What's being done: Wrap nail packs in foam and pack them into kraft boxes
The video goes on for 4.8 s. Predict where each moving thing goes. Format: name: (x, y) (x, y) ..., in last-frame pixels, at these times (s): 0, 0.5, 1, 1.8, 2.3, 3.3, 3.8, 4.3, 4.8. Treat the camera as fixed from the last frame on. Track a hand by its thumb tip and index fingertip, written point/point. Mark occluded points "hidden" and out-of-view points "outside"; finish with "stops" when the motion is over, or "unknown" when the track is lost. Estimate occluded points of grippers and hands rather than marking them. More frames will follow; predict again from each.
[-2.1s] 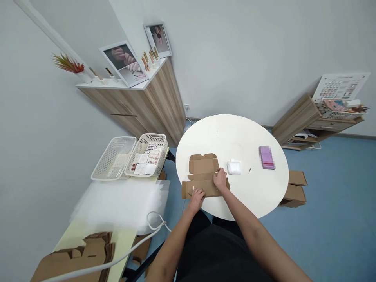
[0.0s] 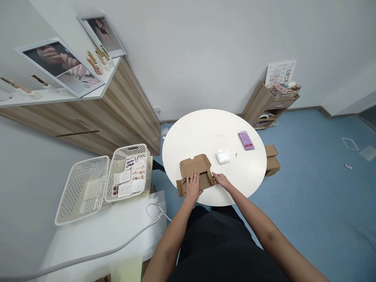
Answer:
left hand: (203, 189)/(200, 171) (203, 189)/(200, 171) (203, 189)/(201, 171) (192, 178)/(191, 174) (197, 179)/(196, 180) (196, 183)/(197, 184) (191, 180)/(194, 184) (198, 179)/(195, 184) (197, 180)/(194, 178)
right hand: (213, 172)/(213, 180) (207, 179)/(211, 179) unknown

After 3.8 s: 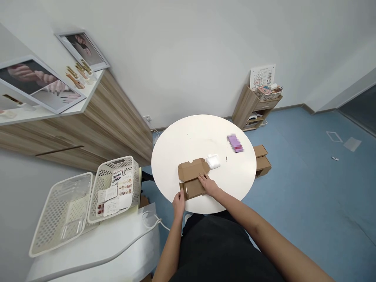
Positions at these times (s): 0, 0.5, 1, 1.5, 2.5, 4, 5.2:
kraft cardboard mailer box: (194, 179) (194, 179) (194, 179) (193, 175) (199, 170) (208, 166) (213, 178)
white foam-wrapped nail pack: (213, 161) (213, 161) (213, 161) (213, 161) (217, 160) (210, 175) hidden
left hand: (182, 190)/(185, 193) (189, 188)/(187, 193) (188, 189)/(185, 187) (195, 191)/(189, 178) (201, 185)/(194, 171) (195, 162)/(195, 162) (203, 191)/(204, 179)
right hand: (203, 196)/(197, 176) (204, 196)/(197, 176) (204, 195)/(196, 176) (203, 177)/(201, 167) (217, 158)/(221, 156) (216, 150)/(215, 152) (227, 182)/(220, 172)

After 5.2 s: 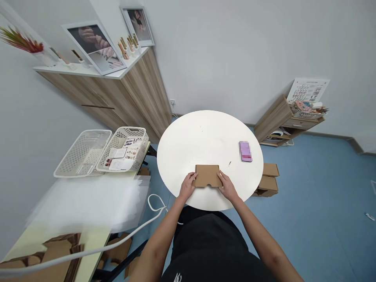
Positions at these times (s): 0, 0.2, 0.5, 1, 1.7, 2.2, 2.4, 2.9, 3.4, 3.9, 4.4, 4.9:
left hand: (193, 183)/(198, 173) (195, 188)/(198, 175) (198, 190)/(198, 175) (198, 187)/(197, 178) (195, 169)/(197, 169) (196, 168)/(195, 166) (196, 169)/(195, 167) (195, 168)/(195, 167) (194, 172)/(195, 168) stops
right hand: (220, 185)/(217, 173) (219, 188)/(217, 175) (218, 189)/(217, 176) (216, 187)/(216, 175) (217, 166)/(214, 168) (217, 169)/(217, 164) (220, 170)/(217, 164) (220, 169)/(216, 165) (219, 171)/(216, 166) (221, 168)/(218, 171) (222, 168)/(220, 171) (224, 171)/(221, 171)

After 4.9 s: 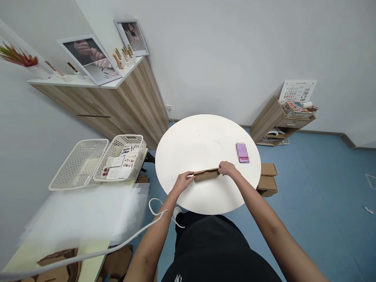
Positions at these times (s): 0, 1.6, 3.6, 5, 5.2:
kraft cardboard mailer box: (206, 175) (210, 182) (271, 179) hidden hidden
left hand: (194, 176)/(195, 173) (203, 177)/(202, 176) (271, 184)/(268, 179) (116, 272)/(117, 261) (102, 249)/(100, 239)
right hand: (223, 173)/(220, 173) (223, 183)/(223, 179) (283, 183)/(282, 180) (132, 217)/(129, 214) (112, 204)/(109, 201)

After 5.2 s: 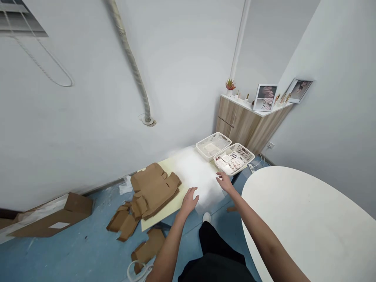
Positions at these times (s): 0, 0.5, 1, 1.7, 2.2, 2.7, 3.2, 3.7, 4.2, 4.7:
clear hinged plastic case: hidden (207, 155) (204, 152) (215, 154) (257, 189) (312, 228) (316, 234) (298, 232) (284, 229) (287, 228)
left hand: (197, 196)/(198, 189) (206, 160)/(206, 153) (205, 160)/(206, 153) (216, 155)/(217, 153) (258, 191)/(257, 185) (308, 224)/(301, 215) (298, 220)/(300, 223) (282, 218)/(282, 218) (269, 207)/(269, 203) (237, 166)/(235, 162)
right hand: (217, 178)/(215, 174) (207, 151)/(206, 149) (203, 150)/(203, 151) (217, 159)/(217, 156) (258, 195)/(258, 188) (321, 237)/(311, 224) (340, 252)/(327, 248) (316, 244)/(310, 247) (298, 237)/(296, 234) (250, 168)/(248, 165)

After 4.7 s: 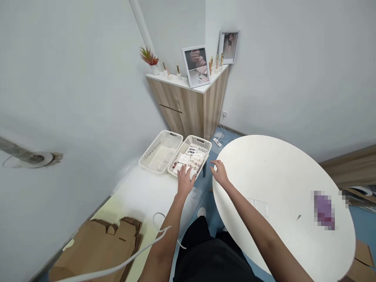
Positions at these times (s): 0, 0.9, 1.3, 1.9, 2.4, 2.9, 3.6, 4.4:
white card of dark press-on nails: (192, 150) (190, 148) (192, 146) (196, 164) (244, 192) (247, 201) (250, 203) (254, 205)
left hand: (197, 174)/(193, 169) (193, 174)/(194, 168) (192, 175)/(192, 168) (186, 175)/(184, 167) (231, 199)/(232, 185) (240, 208)/(245, 196) (239, 214)/(246, 204) (243, 217)/(251, 206)
right hand: (211, 167)/(209, 163) (191, 152)/(192, 144) (191, 151)/(193, 140) (195, 171)/(197, 159) (241, 195)/(249, 188) (244, 200)/(252, 200) (268, 201)/(264, 201) (254, 222)/(250, 205)

